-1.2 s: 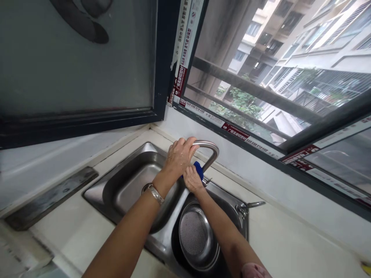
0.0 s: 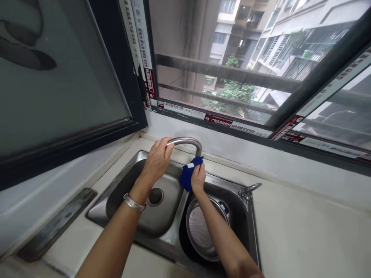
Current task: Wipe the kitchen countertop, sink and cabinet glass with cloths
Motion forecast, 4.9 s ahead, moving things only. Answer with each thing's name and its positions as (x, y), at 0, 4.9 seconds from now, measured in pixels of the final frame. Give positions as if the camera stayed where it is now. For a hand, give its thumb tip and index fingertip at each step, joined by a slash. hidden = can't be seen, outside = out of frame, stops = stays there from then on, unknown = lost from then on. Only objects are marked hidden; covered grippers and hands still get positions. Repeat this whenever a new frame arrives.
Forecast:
blue cleaning cloth: (190, 174) outside
left hand: (171, 144)/(172, 140) outside
right hand: (198, 164)/(194, 162) outside

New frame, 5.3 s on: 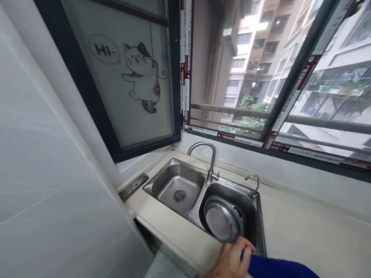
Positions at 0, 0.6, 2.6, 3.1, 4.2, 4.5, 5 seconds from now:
blue cleaning cloth: (278, 269) (273, 270) (276, 207) (295, 227) (287, 219) (288, 216) (281, 249)
left hand: (248, 250)/(254, 251) (252, 274)/(245, 249) (221, 209)/(222, 206) (229, 169)/(224, 166) unknown

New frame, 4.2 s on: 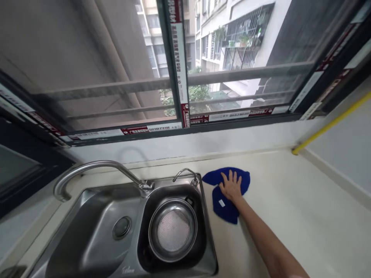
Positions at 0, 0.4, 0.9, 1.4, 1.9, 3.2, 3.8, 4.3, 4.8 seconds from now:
blue cleaning cloth: (227, 192) (226, 188) (227, 241) outside (239, 251) (265, 256) (256, 259) (254, 258) outside
right hand: (220, 181)/(221, 172) (215, 183)/(215, 174) (215, 243)/(211, 231) outside/(216, 268) (225, 226)/(220, 211) (284, 236)/(283, 210) outside/(303, 274) (244, 258)/(247, 236) outside/(247, 263)

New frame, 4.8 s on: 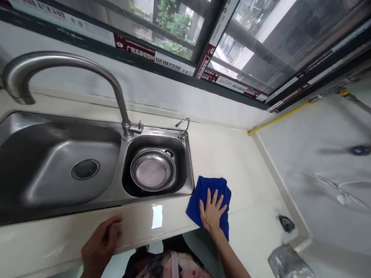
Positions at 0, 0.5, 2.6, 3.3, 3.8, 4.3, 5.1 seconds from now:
blue cleaning cloth: (210, 205) (205, 180) (197, 135) (196, 144) (197, 163) (199, 179) (200, 173)
left hand: (114, 224)/(117, 217) (115, 227)/(118, 222) (108, 226)/(111, 223) (111, 223)/(114, 219) (111, 222)/(116, 215) (112, 220)/(116, 216) (193, 176)/(191, 169)
right hand: (202, 200)/(209, 189) (197, 176)/(204, 168) (187, 135)/(193, 129) (188, 146)/(191, 137) (190, 164)/(193, 153) (192, 182)/(195, 169) (193, 173)/(197, 163)

